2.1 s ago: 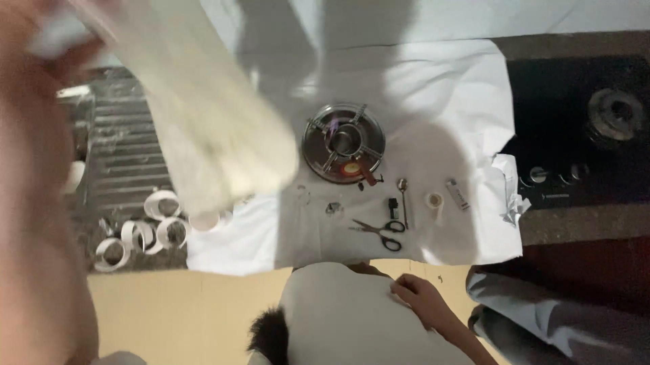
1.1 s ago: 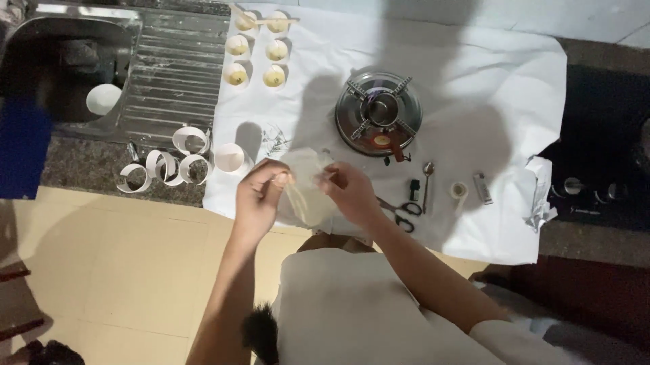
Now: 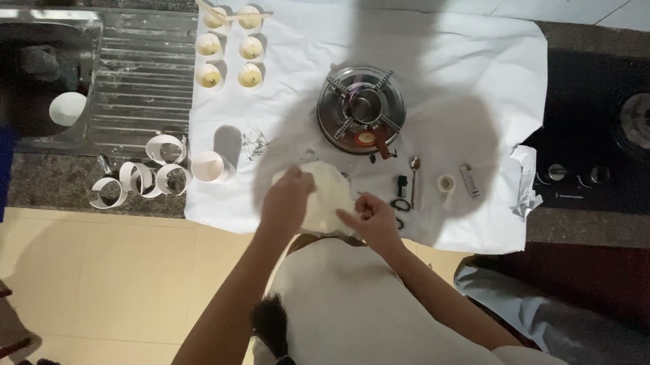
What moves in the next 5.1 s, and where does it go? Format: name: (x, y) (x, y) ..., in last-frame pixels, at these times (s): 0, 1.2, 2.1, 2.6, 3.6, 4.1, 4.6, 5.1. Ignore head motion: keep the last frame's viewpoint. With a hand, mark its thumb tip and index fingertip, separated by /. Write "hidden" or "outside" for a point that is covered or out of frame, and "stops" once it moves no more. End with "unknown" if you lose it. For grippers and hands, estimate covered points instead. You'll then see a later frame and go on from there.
translucent plastic bag of pale wax: (322, 198) (323, 204) (319, 206) (311, 206) (300, 200) (297, 196) (297, 198) (310, 198)
black-handled scissors: (395, 211) (390, 210) (385, 221) (386, 224) (318, 203) (302, 195) (304, 199) hidden
left hand: (302, 188)/(307, 187) (273, 192)/(288, 193) (282, 194)/(292, 192) (290, 225)/(291, 224) (282, 193)/(286, 190) (271, 193)/(271, 180) (273, 193)/(273, 178) (292, 185)/(287, 179)
right hand: (345, 213)/(358, 214) (398, 218)/(396, 211) (387, 232)/(399, 226) (411, 241)/(410, 211) (329, 207)/(332, 204) (307, 189)/(313, 193) (308, 189)/(310, 189) (315, 188)/(319, 189)

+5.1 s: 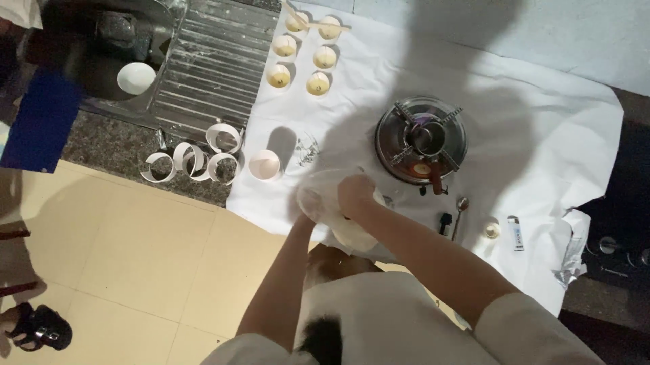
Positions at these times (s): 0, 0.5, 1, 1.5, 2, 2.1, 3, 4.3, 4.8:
translucent plastic bag of pale wax: (338, 208) (336, 209) (345, 211) (348, 210) (349, 210) (348, 210) (344, 211) (352, 218) (344, 218)
black-handled scissors: hidden hidden hidden (360, 201) (367, 205) (361, 205) (371, 218) (392, 249) (379, 230)
left hand: (324, 192)/(320, 184) (324, 187)/(321, 183) (326, 187)/(328, 188) (321, 188)/(325, 192) (316, 186)/(322, 189) (315, 185)/(322, 188) (318, 186)/(316, 176) (346, 240)/(350, 230) (338, 249)/(330, 251)
right hand: (352, 202)/(356, 204) (354, 207)/(356, 208) (364, 202)/(367, 207) (371, 199)/(375, 202) (371, 211)/(380, 203) (367, 211)/(374, 206) (368, 232)/(378, 207) (401, 259)/(416, 261) (392, 228)/(399, 232)

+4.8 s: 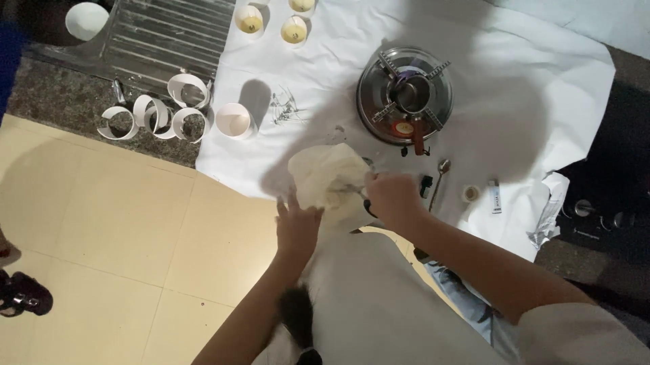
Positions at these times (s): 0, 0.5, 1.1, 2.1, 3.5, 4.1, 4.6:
translucent plastic bag of pale wax: (327, 182) (329, 182) (329, 178) (329, 182) (335, 180) (343, 178) (345, 182)
black-handled scissors: (363, 195) (346, 186) (331, 184) (334, 184) (373, 194) (387, 192) (438, 125)
left hand: (321, 214)/(312, 216) (311, 187)/(310, 168) (311, 181)/(314, 173) (314, 184)/(319, 177) (320, 182)/(318, 172) (319, 172)/(324, 161) (318, 176)/(322, 166)
right hand: (376, 192)/(383, 196) (370, 192)/(370, 194) (359, 194)/(354, 200) (353, 189)/(356, 196) (383, 208)/(390, 190) (397, 208)/(409, 197) (441, 142)/(453, 137)

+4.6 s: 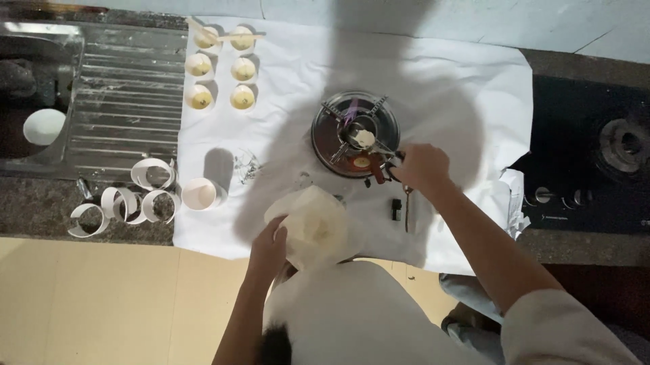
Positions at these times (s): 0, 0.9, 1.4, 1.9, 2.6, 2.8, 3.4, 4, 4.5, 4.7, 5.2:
translucent plastic bag of pale wax: (313, 227) (313, 228) (314, 227) (308, 234) (311, 219) (311, 218) (318, 225) (310, 219) (311, 223) (317, 226) (327, 214)
black-handled scissors: (386, 154) (381, 152) (389, 216) (334, 234) (323, 248) (325, 249) (368, 236) (331, 239) (364, 240) (407, 241) (417, 242)
left hand: (285, 229)/(288, 217) (286, 231)/(288, 219) (289, 230)/(284, 217) (270, 237)/(279, 217) (303, 265)/(309, 230) (305, 252)/(310, 231) (295, 247)/(301, 219) (315, 233)/(311, 229) (286, 229)/(285, 227) (287, 247)/(284, 220) (340, 257)/(314, 197)
right hand: (392, 169)/(402, 161) (380, 141)/(378, 163) (378, 226)/(393, 222) (348, 246)/(356, 232) (320, 251)/(347, 253) (325, 250)/(352, 257) (375, 230)/(393, 256) (335, 228)/(343, 257) (376, 230)/(382, 262) (413, 234)/(410, 262) (408, 248)/(419, 262)

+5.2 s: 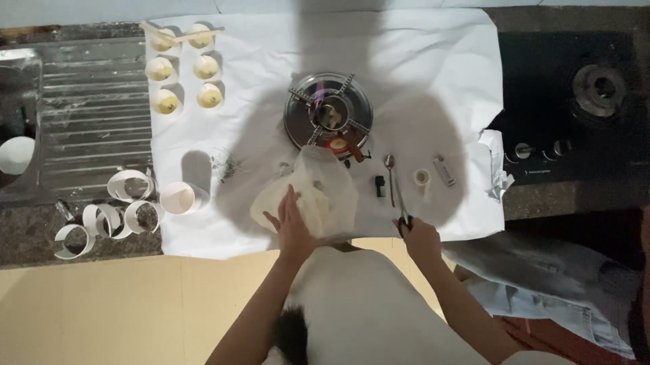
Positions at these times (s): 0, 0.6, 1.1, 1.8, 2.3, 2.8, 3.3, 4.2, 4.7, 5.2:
translucent plastic bag of pale wax: (310, 201) (302, 215) (294, 205) (191, 47) outside (261, 15) (276, 19) stops
black-handled scissors: (404, 215) (413, 197) (411, 196) (415, 174) stops
left hand: (329, 241)/(292, 185) (301, 245)/(300, 219) (271, 218)/(274, 211) outside outside outside (57, 5)/outside (348, 221)/(362, 213) (346, 206)/(354, 203) (350, 146)/(353, 153)
right hand: (397, 223)/(409, 235) (418, 206)/(424, 213) (410, 207)/(418, 215) (420, 229)/(429, 245) (421, 271)/(425, 283) (420, 282)/(423, 295) (406, 261)/(405, 275) (361, 160)/(369, 150) (353, 154)/(364, 154) (345, 155)/(359, 158)

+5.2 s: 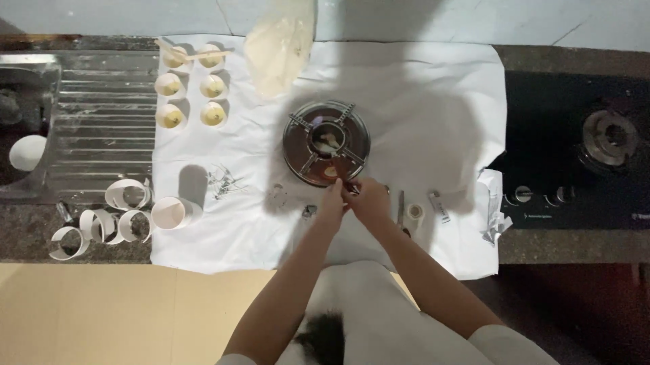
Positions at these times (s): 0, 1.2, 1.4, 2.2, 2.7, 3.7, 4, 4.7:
metal spoon: (383, 208) (383, 208) (384, 203) (386, 203) (381, 154) (337, 149) (331, 145) (332, 142)
left hand: (340, 178)/(344, 184) (325, 186)/(333, 194) stops
right hand: (332, 188)/(349, 190) (389, 231)/(393, 233) (386, 229)/(390, 233) (393, 227)/(397, 231) (387, 163)/(391, 163) (350, 151)/(348, 146) (342, 148)/(345, 144) (346, 147)/(344, 147)

